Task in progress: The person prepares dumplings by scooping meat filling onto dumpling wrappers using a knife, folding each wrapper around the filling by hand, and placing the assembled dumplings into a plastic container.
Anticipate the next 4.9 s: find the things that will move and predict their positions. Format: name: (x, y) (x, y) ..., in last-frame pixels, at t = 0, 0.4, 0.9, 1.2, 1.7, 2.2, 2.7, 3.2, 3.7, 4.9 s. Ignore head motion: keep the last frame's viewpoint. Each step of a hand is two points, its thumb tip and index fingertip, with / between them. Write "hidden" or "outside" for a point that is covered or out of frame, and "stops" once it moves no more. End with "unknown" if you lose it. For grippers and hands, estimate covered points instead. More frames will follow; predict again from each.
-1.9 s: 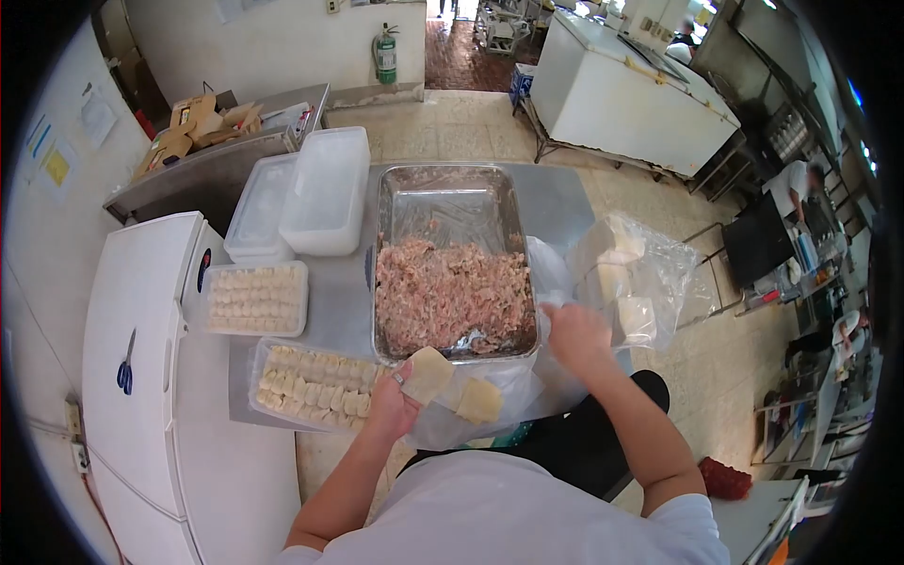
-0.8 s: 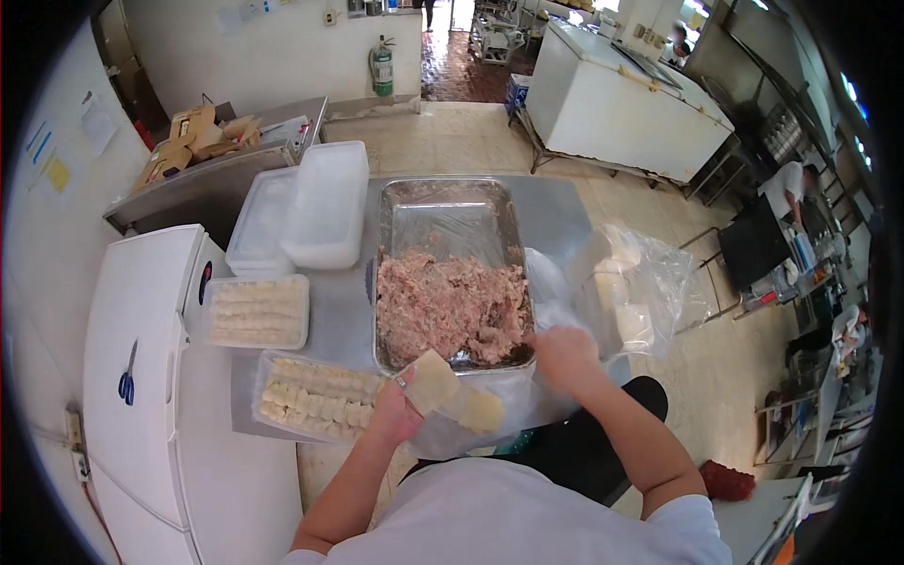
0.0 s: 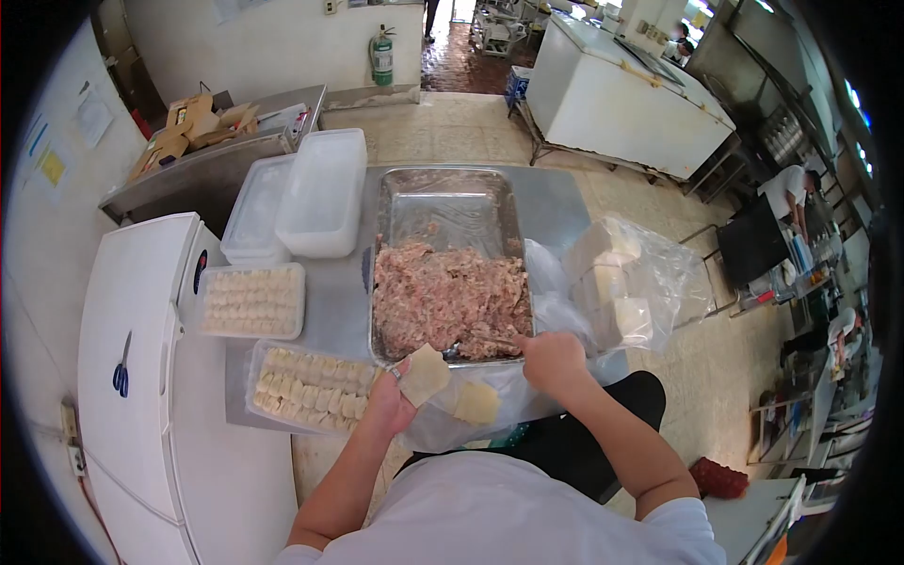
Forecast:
metal table knife: (506, 349) (495, 351) (483, 358) (469, 362) (472, 349) (484, 362) (493, 350) (493, 352) (514, 383) (500, 369)
square yellow dumpling wrapper: (422, 374) (418, 377) (428, 360) (428, 340) (414, 332) (423, 331) (427, 334) (435, 341) (441, 341) (428, 355)
left hand: (406, 359)/(426, 353) (401, 364)/(420, 356) (404, 344)/(431, 336) (399, 329)/(425, 319) (383, 322)/(405, 312) (391, 324)/(414, 309) (397, 328)/(418, 315) (407, 331)/(430, 320) (410, 325)/(441, 320) (448, 372)/(433, 357)
right hand: (532, 354)/(529, 354) (518, 360)/(516, 359) (506, 380)/(493, 360) (506, 394)/(493, 375) (513, 377)/(501, 361) (500, 387)/(488, 369) (506, 385)/(502, 371) (508, 383)/(502, 373) (537, 415)/(526, 397) (531, 391)/(522, 371)

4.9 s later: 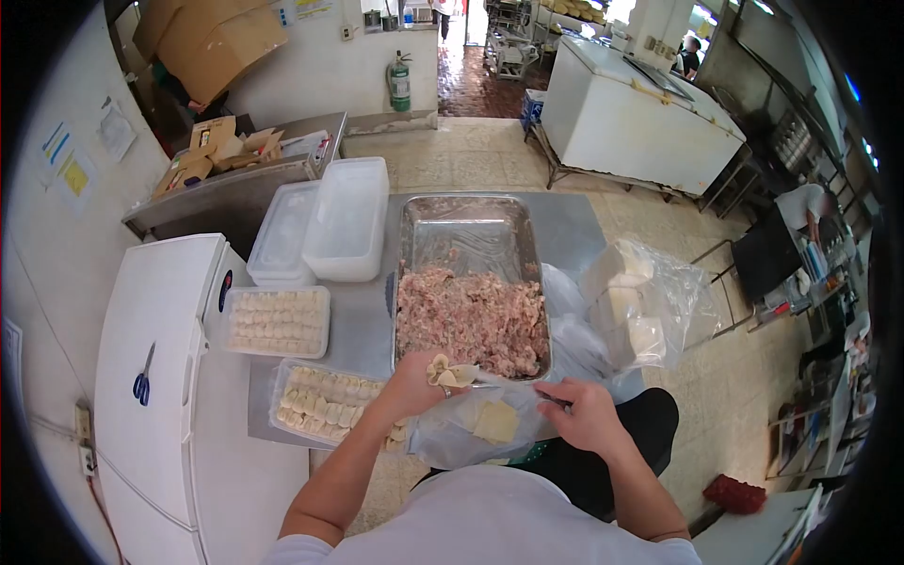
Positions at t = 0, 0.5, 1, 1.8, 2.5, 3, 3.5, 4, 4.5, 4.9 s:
metal table knife: (517, 387) (471, 376) (476, 370) (484, 366) (521, 363) (540, 363) (528, 373) (514, 379) (497, 373) (493, 371)
square yellow dumpling wrapper: (449, 374) (460, 410) (370, 395) (383, 405) hidden hidden hidden hidden hidden hidden
square yellow dumpling wrapper: (494, 421) (494, 421) (494, 421) (494, 421) (506, 421) (488, 412) (454, 397) (440, 391) (464, 364) (452, 344)
left hand: (468, 390)/(454, 376) (479, 420)/(479, 412) (374, 389)/(371, 403) (390, 405)/(379, 416) (508, 441)/(505, 433) (477, 403)/(479, 396) (439, 379)/(456, 379) (423, 375)/(441, 372) (443, 344)/(467, 338) (423, 334)/(448, 322)
right hand: (546, 408)/(538, 388) (479, 400)/(477, 400) (481, 407)/(478, 409) (492, 406)/(489, 407) (523, 401)/(520, 404) (560, 388)/(556, 381) (552, 386)/(546, 382) (547, 383)/(539, 385) (510, 396)/(505, 380) (530, 409)/(517, 388)

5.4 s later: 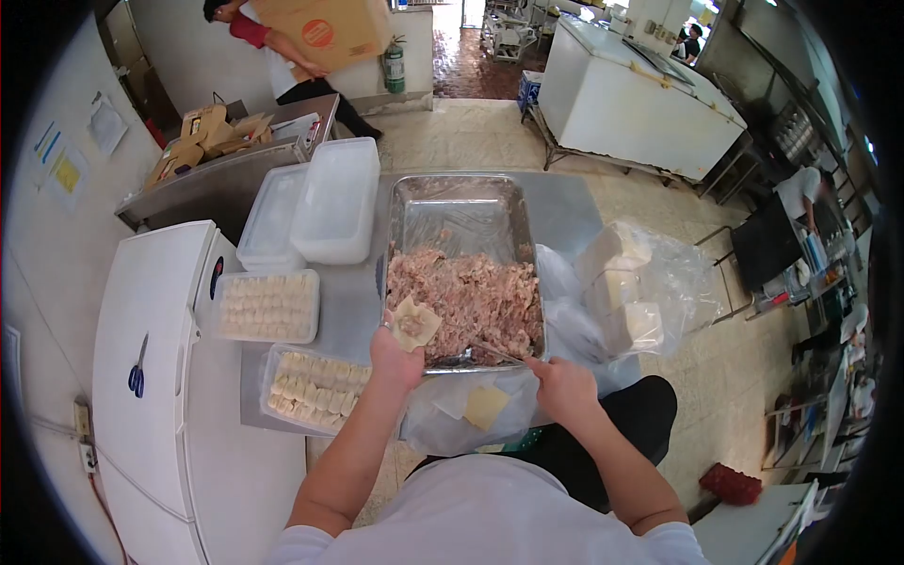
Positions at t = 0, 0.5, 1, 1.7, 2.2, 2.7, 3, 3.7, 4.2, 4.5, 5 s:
metal table knife: (506, 356) (501, 358) (460, 357) (469, 368) (490, 373) (464, 357) (460, 351) (468, 358) (474, 356) (481, 356) (506, 351)
square yellow dumpling wrapper: (412, 323) (413, 347) (433, 339) (437, 334) (429, 360) (454, 404) (414, 405) (376, 381) (375, 380) (375, 383) hidden
left hand: (384, 314)/(404, 306) (385, 333)/(405, 327) (404, 329)/(429, 318) (432, 351)/(434, 349) (447, 379)/(442, 358) (477, 420)/(459, 408) (439, 409)/(442, 413) (382, 380)/(370, 382) (378, 374)/(372, 381) (375, 380)/(373, 383) (490, 417)/(484, 408)
right hand: (544, 381)/(530, 366) (532, 370)/(527, 371) (507, 389)/(487, 367) (488, 395)/(476, 377) (538, 392)/(524, 376) (472, 401)/(469, 400) (471, 394)/(469, 398) (479, 395)/(476, 401) (486, 392)/(482, 397) (490, 391)/(488, 398) (511, 384)/(509, 390)

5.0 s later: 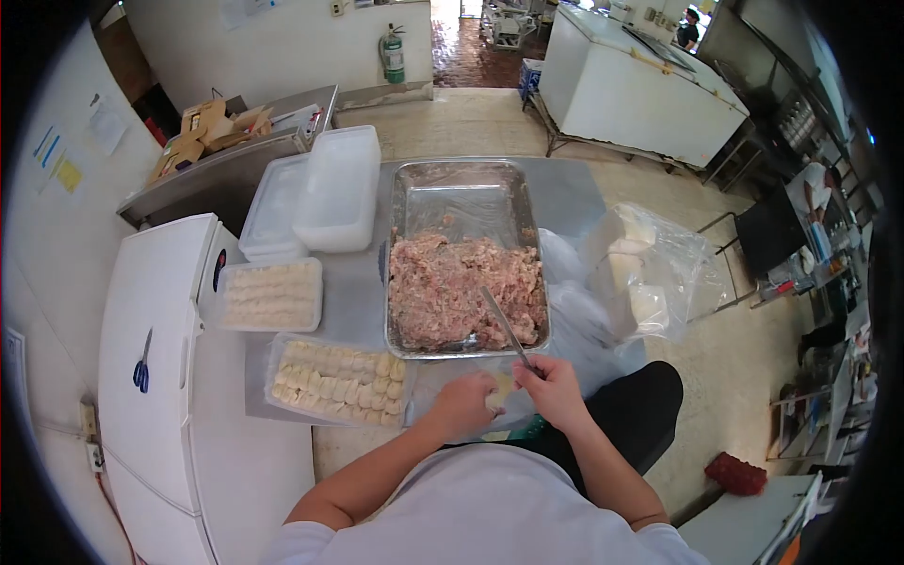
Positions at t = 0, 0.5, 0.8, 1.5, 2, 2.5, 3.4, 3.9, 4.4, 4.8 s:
metal table knife: (510, 333) (522, 337) (521, 339) (500, 352) (503, 348) (512, 340) (513, 343) (511, 348) (468, 333) (463, 326)
square yellow dumpling wrapper: (500, 390) (500, 386) (500, 386) (493, 390) (490, 388) (488, 386) (429, 354) (415, 340) (452, 322) (439, 321)
thin stack of dumpling wrappers: (500, 393) (501, 389) (502, 389) (494, 394) (492, 395) (489, 396) (481, 395) stops
left hand: (495, 402)/(489, 393) (490, 414)/(493, 396) (487, 404)/(488, 396) (479, 392)/(486, 388) (478, 385)/(485, 386) (471, 387)/(480, 388) (411, 343)/(425, 334) (394, 327)/(415, 321) (422, 311)/(447, 301) (408, 303)/(430, 298)
right hand: (516, 368)/(514, 374) (527, 373)/(523, 375) (525, 375)/(522, 377) (497, 390)/(499, 397) (493, 389)/(494, 395) (499, 384)/(496, 395) (550, 358)/(537, 347) (545, 353)/(536, 356) (505, 365)/(490, 348) (504, 358)/(492, 340)

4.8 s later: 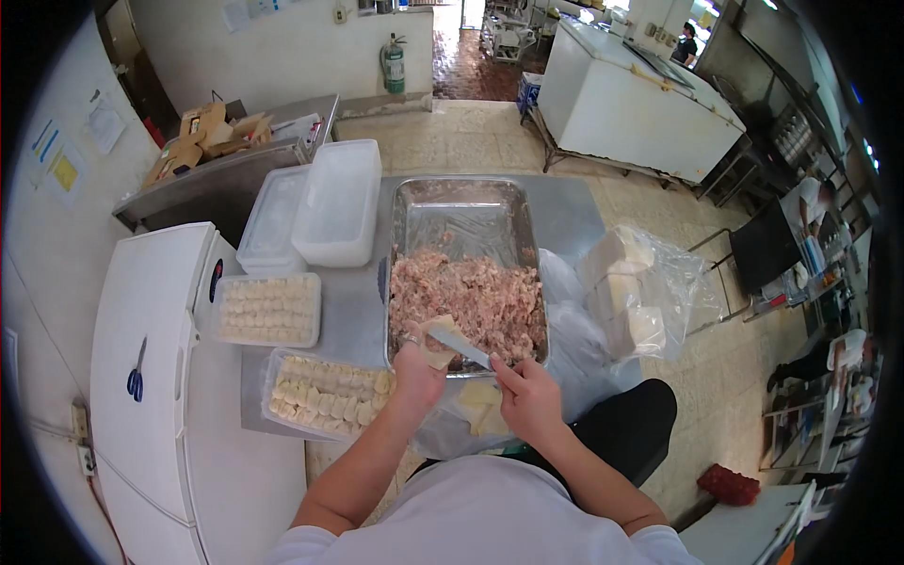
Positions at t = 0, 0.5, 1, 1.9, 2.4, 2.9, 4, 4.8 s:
metal table knife: (466, 349) (460, 356) (459, 366) (472, 354) (479, 353) (466, 362) (494, 354) (531, 361)
square yellow dumpling wrapper: (441, 342) (436, 338) (432, 347) (459, 401) (346, 369) (363, 391) hidden hidden
square yellow dumpling wrapper: (479, 403) (479, 403) (479, 403) (479, 403) (479, 403) (479, 403) (479, 403) (468, 387)
left hand: (410, 324)/(432, 319) (414, 317)/(439, 316) (447, 367)/(440, 348) (485, 408)/(473, 396) (359, 352)/(363, 373) (372, 396)/(356, 400) (388, 383)/(378, 385) (453, 379)/(462, 374)
right hand: (506, 380)/(495, 362) (500, 384)/(486, 366) (497, 391)/(481, 376) (475, 391)/(474, 396) (478, 391)/(475, 392) (472, 400)/(469, 403) (494, 391)/(491, 393) (556, 382)/(550, 371)

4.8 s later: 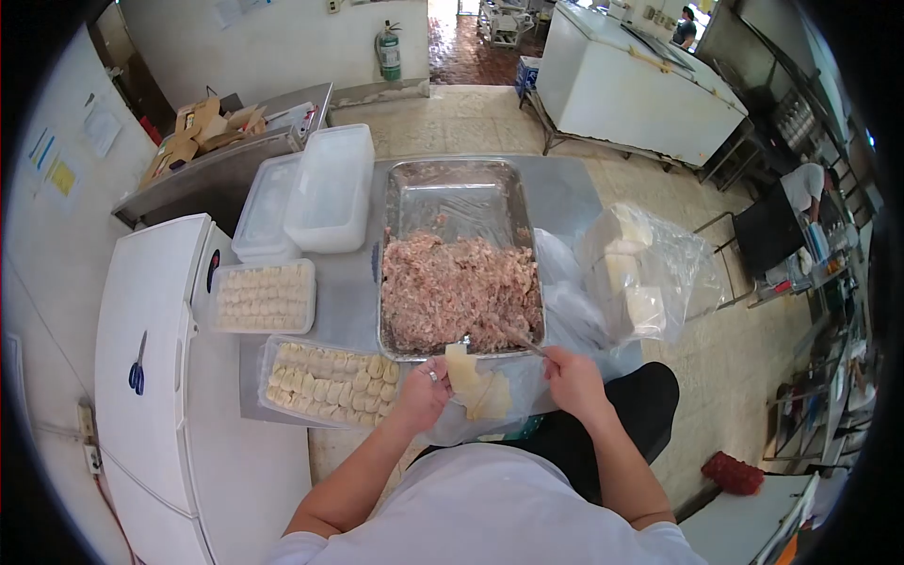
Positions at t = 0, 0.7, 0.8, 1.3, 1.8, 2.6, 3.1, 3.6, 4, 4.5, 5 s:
metal table knife: (525, 343) (506, 344) (506, 345) (500, 346) (507, 341) (506, 346) (504, 337) (507, 335) (520, 334) (491, 342) (485, 340)
square yellow dumpling wrapper: (460, 370) (432, 350) (428, 351) (408, 330) (418, 328) (394, 324) (451, 350) (483, 369) (476, 353) (470, 333) (448, 324)
left hand: (445, 362)/(455, 357) (434, 351)/(436, 349) (437, 354)/(433, 344) (416, 332)/(419, 326) (413, 331)/(411, 321) (401, 325)/(405, 318) (450, 345)/(453, 338) (474, 356)/(487, 356) (456, 341)/(471, 336) (443, 319)/(465, 310) (421, 311)/(446, 302)
right hand: (551, 364)/(545, 353) (546, 362)/(540, 356) (546, 357)/(540, 355) (521, 363)/(511, 363) (537, 356)/(529, 353) (526, 359)/(517, 357) (506, 364)/(511, 370) (499, 366)/(506, 361) (524, 357)/(522, 362) (512, 381)/(503, 354) (522, 382)/(508, 356)

